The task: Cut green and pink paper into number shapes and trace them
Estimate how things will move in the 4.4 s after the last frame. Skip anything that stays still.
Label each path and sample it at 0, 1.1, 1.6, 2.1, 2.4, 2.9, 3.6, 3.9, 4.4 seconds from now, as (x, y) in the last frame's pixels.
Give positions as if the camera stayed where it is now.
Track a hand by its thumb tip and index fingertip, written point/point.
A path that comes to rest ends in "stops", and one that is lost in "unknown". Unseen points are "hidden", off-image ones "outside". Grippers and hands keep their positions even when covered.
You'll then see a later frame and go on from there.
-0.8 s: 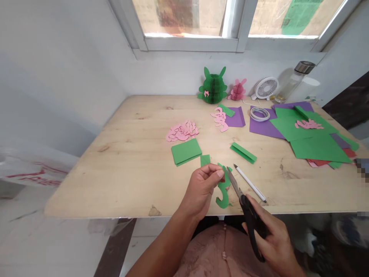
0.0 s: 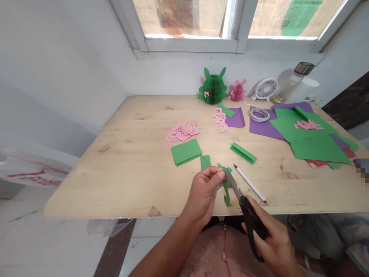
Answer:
black-handled scissors: (245, 205) (248, 205) (246, 204) (248, 203) (247, 206) (247, 207) (248, 208) (248, 208) (268, 189)
right hand: (248, 223)/(246, 198) (247, 223)/(246, 197) (247, 224)/(247, 198) (250, 224)/(250, 199) (249, 226)/(250, 200) (250, 229)/(251, 202) (253, 227)/(252, 202) (252, 228)/(253, 201) (273, 205)/(272, 184)

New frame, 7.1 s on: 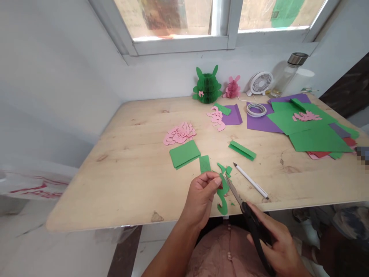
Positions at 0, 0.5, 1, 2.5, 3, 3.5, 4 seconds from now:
green and pink paper number cutout: (222, 195) (223, 196) (225, 196) (226, 190) stops

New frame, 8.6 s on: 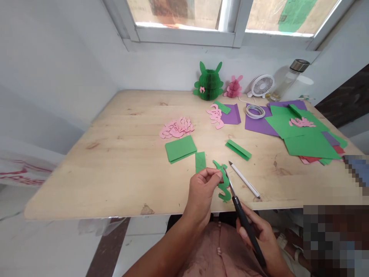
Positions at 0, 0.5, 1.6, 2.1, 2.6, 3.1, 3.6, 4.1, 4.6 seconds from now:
black-handled scissors: (239, 207) (238, 208) (237, 209) (237, 209) (241, 205) (272, 170) stops
green and pink paper number cutout: (224, 185) (220, 187) (218, 187) (218, 186) (218, 186) (219, 186) (217, 177) (220, 178) (223, 188)
left hand: (224, 173)/(222, 177) (223, 173)/(221, 177) (222, 175)/(219, 178) (222, 175)/(219, 178) (223, 175)/(220, 178) (219, 172)/(215, 177) (213, 166)/(210, 169) (218, 170)/(215, 172) (219, 178)/(222, 172)
right hand: (237, 228)/(233, 204) (239, 230)/(231, 205) (239, 234)/(228, 206) (240, 235)/(228, 206) (242, 226)/(238, 202) (279, 180)/(278, 165) (278, 177)/(276, 166) (220, 185)/(222, 184) (223, 187)/(224, 193)

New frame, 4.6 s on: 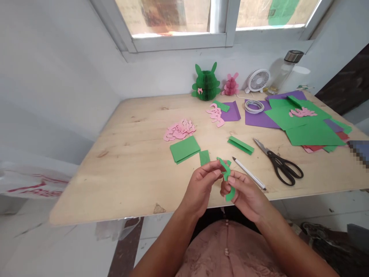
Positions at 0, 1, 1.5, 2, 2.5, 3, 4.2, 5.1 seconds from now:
left hand: (223, 170)/(226, 165) (227, 175)/(227, 179) (225, 169)/(224, 172) (225, 169)/(224, 173) (227, 171)/(226, 173) (229, 176)/(228, 180) (229, 175)/(227, 180) (227, 168)/(225, 175)

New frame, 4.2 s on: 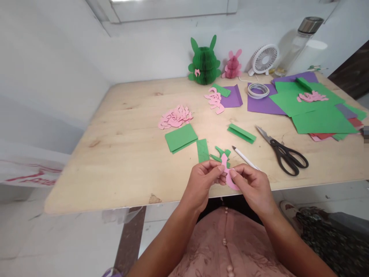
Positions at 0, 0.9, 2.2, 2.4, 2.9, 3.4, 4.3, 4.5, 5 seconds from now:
green and pink paper number cutout: (227, 172) (224, 173) (224, 173) (224, 173) (225, 172) (225, 171) (225, 172) (224, 172) (229, 179)
left hand: (227, 166)/(226, 172) (226, 159)/(223, 166) (224, 159)/(223, 165) (224, 158)/(223, 166) (224, 159)/(224, 164) (225, 165)/(225, 171) (225, 164)/(224, 171) (224, 164)/(224, 171) (230, 170)/(231, 176)
right hand: (230, 171)/(228, 179) (228, 174)/(227, 181) (227, 173)/(226, 180) (227, 173)/(225, 179) (228, 171)/(227, 180) (228, 172)/(226, 180) (228, 172)/(225, 180) (229, 172)/(226, 179) (228, 164)/(227, 172)

